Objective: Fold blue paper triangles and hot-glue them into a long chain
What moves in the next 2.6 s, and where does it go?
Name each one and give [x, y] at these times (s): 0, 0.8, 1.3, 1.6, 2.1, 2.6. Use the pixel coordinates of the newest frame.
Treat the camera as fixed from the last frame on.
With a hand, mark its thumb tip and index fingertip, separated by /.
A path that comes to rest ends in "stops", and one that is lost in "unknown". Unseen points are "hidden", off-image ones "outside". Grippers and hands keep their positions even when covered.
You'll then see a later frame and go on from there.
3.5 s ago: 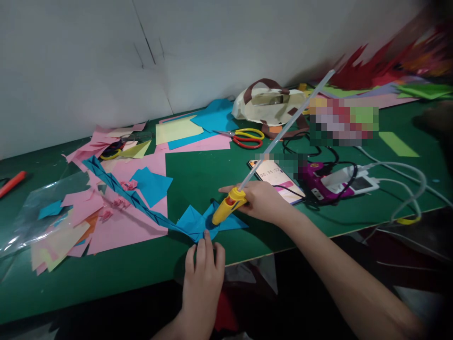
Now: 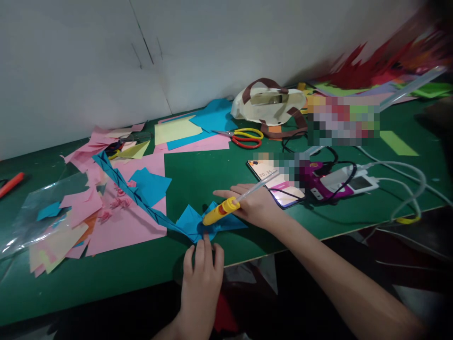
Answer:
yellow hot glue gun with long glue stick: [220, 212] [215, 217] [218, 209] [220, 203] [220, 202] [223, 197]
right hand: [228, 204]/[216, 192] [222, 211]/[211, 199] [227, 204]/[215, 194] [230, 202]/[222, 190] [231, 200]/[221, 188] [229, 198]/[225, 183]

